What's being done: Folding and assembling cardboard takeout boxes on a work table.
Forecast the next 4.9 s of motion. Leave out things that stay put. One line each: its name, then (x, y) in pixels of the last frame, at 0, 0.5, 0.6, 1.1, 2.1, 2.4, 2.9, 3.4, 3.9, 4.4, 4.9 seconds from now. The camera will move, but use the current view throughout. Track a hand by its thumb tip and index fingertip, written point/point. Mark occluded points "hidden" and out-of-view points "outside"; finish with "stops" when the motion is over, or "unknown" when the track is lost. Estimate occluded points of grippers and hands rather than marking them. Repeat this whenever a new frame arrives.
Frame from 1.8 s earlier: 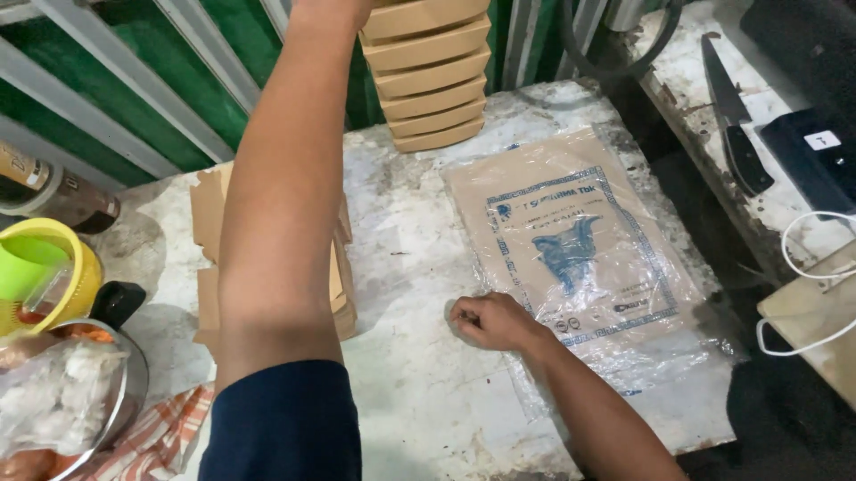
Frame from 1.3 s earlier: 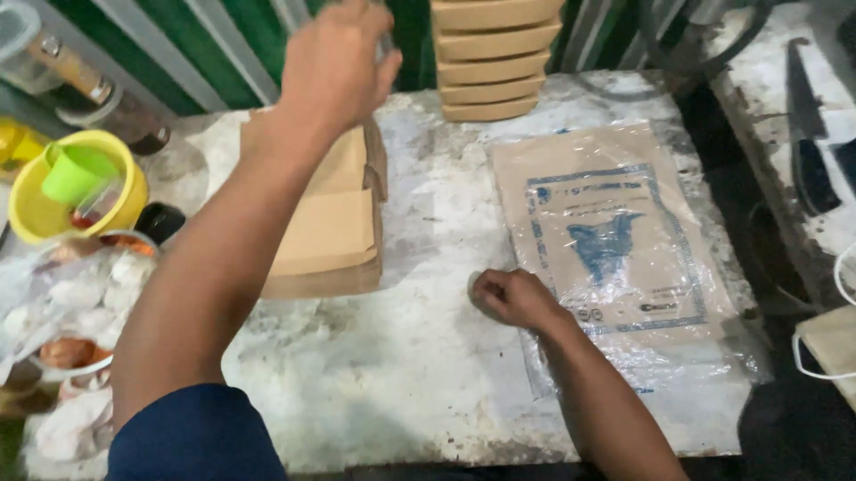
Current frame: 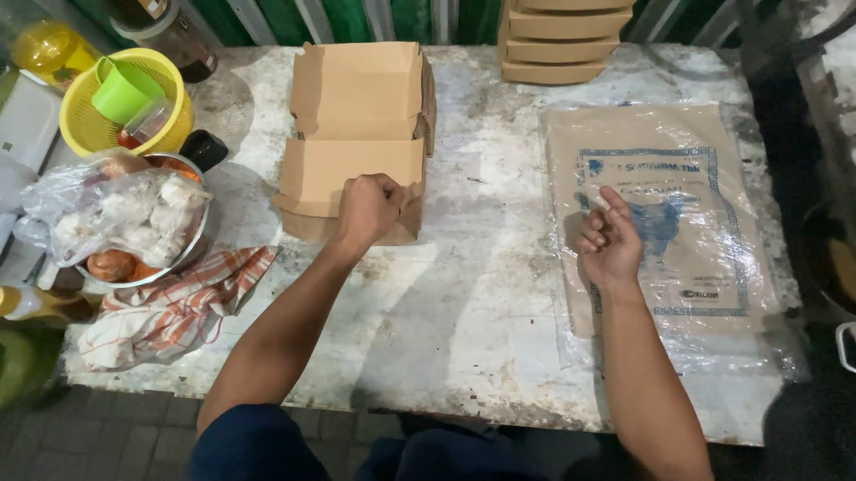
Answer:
brown cardboard takeout box: (356, 134) (352, 114) (345, 98) (524, 178) (610, 160) (531, 163) (523, 155) (524, 162) (518, 158) stops
left hand: (399, 193)/(400, 197) (336, 169)/(342, 170) (355, 174)/(358, 171) (560, 279)/(555, 278) (495, 207)/(498, 205) (438, 145)/(438, 152) (558, 263)/(550, 229) (499, 264)/(505, 239) (562, 243)/(547, 219) (532, 224)/(535, 220) (535, 235)/(538, 234)
right hand: (611, 213)/(606, 191) (603, 213)/(596, 197) (603, 213)/(592, 197) (592, 211)/(580, 191) (727, 239)/(686, 188) (708, 213)/(674, 184) (653, 205)/(670, 194) (594, 216)/(595, 211) (577, 226)/(563, 219) (563, 260)/(549, 236) (553, 242)/(566, 241)

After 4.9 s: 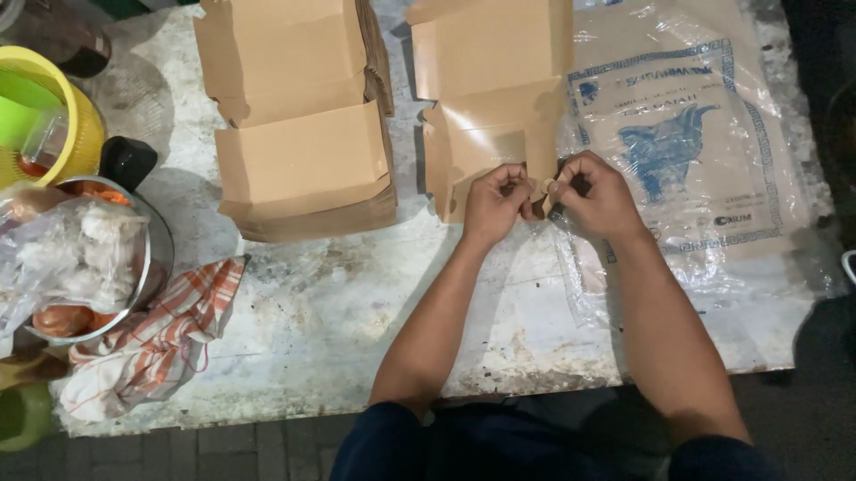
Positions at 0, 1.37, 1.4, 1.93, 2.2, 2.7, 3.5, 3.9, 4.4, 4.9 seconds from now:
brown cardboard takeout box: (492, 99) (513, 123) (512, 123) (508, 122) (496, 123) (470, 141) (454, 147) (510, 162) (582, 124) (541, 124)
left hand: (528, 185)/(531, 182) (534, 190)/(539, 181) (533, 189)/(536, 181) (521, 176)/(525, 175) (527, 176)/(532, 172) (528, 180)/(531, 176) (526, 182)/(528, 183) (537, 203)/(544, 168) (458, 151)/(457, 135) (488, 164)/(461, 134)
right hand: (549, 188)/(564, 185) (555, 167)/(581, 150) (555, 168)/(581, 149) (554, 167)/(557, 158) (554, 168)/(552, 170) (555, 173)/(543, 173) (544, 182)/(551, 160) (576, 161)/(576, 152) (644, 126)/(640, 132) (638, 136)/(647, 128)

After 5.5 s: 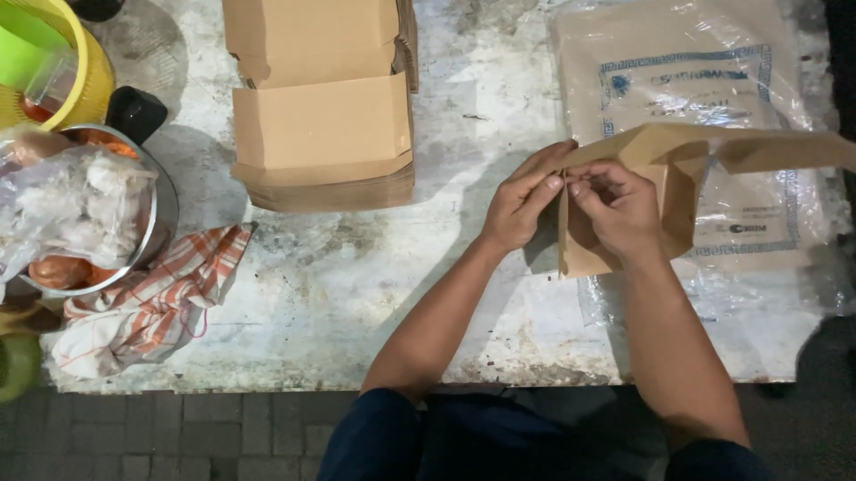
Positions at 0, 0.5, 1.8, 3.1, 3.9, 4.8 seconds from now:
brown cardboard takeout box: (655, 174) (647, 210) (635, 197) (689, 142) (635, 129) (621, 130)
left hand: (559, 179)/(571, 144) (555, 187)/(556, 158) (546, 176)/(547, 174) (587, 222)/(595, 187) (566, 192)/(565, 187) (554, 187)/(547, 190)
right hand: (567, 196)/(575, 175) (558, 206)/(572, 179) (558, 203)/(573, 186) (662, 173)/(683, 142) (611, 182)/(615, 154) (586, 184)/(587, 185)

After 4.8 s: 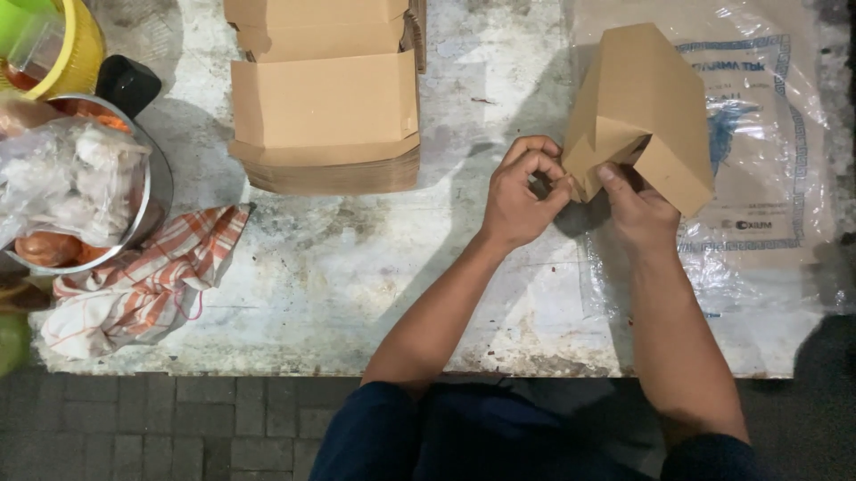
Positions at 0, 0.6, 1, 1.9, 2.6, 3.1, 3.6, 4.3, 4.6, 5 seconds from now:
brown cardboard takeout box: (639, 118) (641, 119) (649, 101) (622, 119) (571, 92) (575, 139) (579, 156) (536, 139) (504, 135) (513, 113)
left hand: (566, 175)/(559, 177) (580, 176)/(569, 153) (595, 204)/(594, 152) (606, 230)/(609, 167) (485, 134)/(492, 142) (483, 128)/(484, 103) (500, 131)/(493, 119) (609, 211)/(588, 167) (577, 178)/(561, 180) (565, 164)/(564, 161)
right hand: (599, 173)/(599, 174) (579, 186)/(582, 186) (573, 196)/(579, 193) (527, 184)/(559, 171) (639, 146)/(685, 114) (666, 129)/(664, 128) (650, 144)/(661, 150) (591, 169)/(633, 165) (590, 171)/(592, 170) (581, 175)/(589, 169)

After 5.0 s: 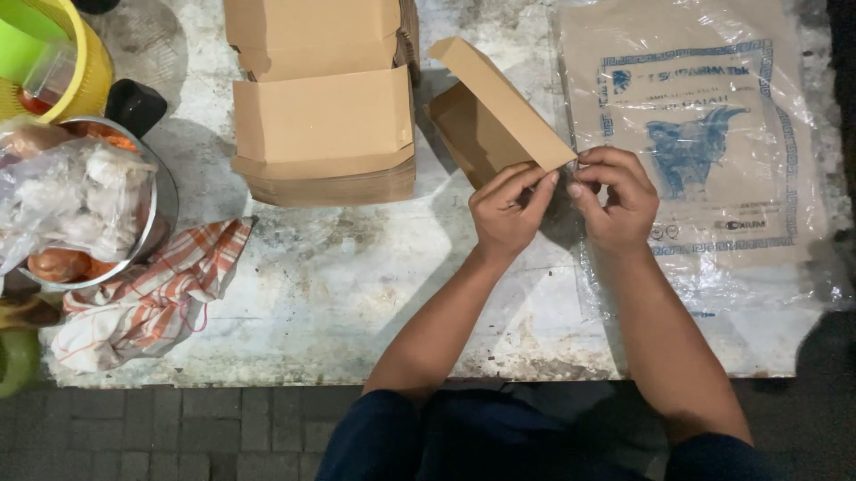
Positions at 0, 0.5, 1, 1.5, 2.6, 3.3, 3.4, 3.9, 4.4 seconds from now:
brown cardboard takeout box: (502, 123) (496, 129) (495, 130) (493, 137) (517, 135) (587, 175) (571, 179) (617, 116) (626, 118)
left hand: (553, 170)/(552, 168) (561, 173)/(556, 176) (561, 172)/(565, 166) (562, 175)/(565, 160) (563, 191)/(570, 194) (525, 162)/(502, 104) (488, 150)/(479, 114) (544, 187)/(554, 140) (568, 190)/(574, 164)
right hand: (571, 180)/(578, 174) (568, 179)/(575, 171) (574, 180)/(577, 173) (573, 184)/(577, 175) (553, 206)/(579, 179) (696, 179)/(713, 166) (678, 189)/(709, 159) (605, 218)/(602, 163) (598, 175)/(612, 177)

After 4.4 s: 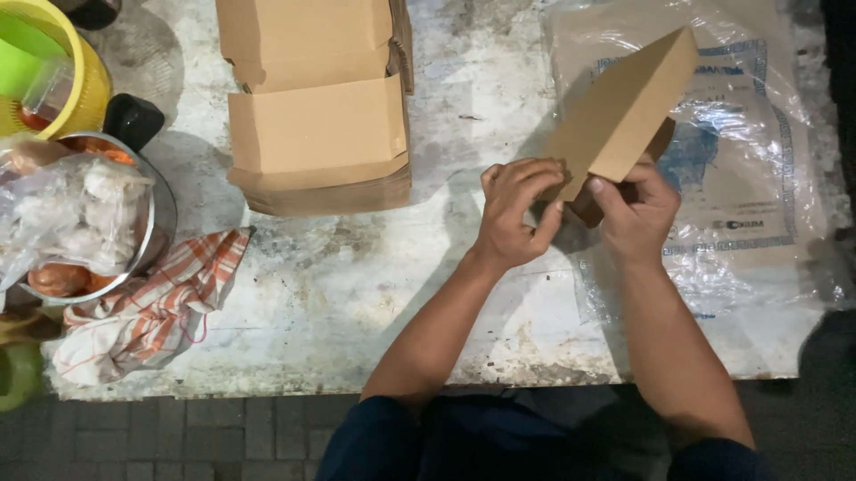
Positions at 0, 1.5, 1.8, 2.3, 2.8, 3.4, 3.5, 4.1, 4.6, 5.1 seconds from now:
brown cardboard takeout box: (618, 123) (619, 133) (620, 131) (622, 124) (604, 118) (542, 102) (542, 102) (572, 107) stops
left hand: (562, 197)/(567, 171) (551, 182)/(558, 176) (555, 181)/(559, 176) (559, 185)/(563, 175) (557, 185)/(558, 188) (503, 159)/(487, 127) (492, 161)/(472, 127) (537, 182)/(527, 143) (547, 184)/(534, 146) (543, 176)/(518, 138)
right hand: (593, 180)/(607, 182) (572, 188)/(571, 174) (568, 188)/(571, 171) (569, 183)/(575, 171) (569, 190)/(561, 176) (622, 170)/(629, 153) (618, 165)/(652, 128) (557, 189)/(563, 164) (558, 182)/(558, 169) (591, 184)/(634, 134)

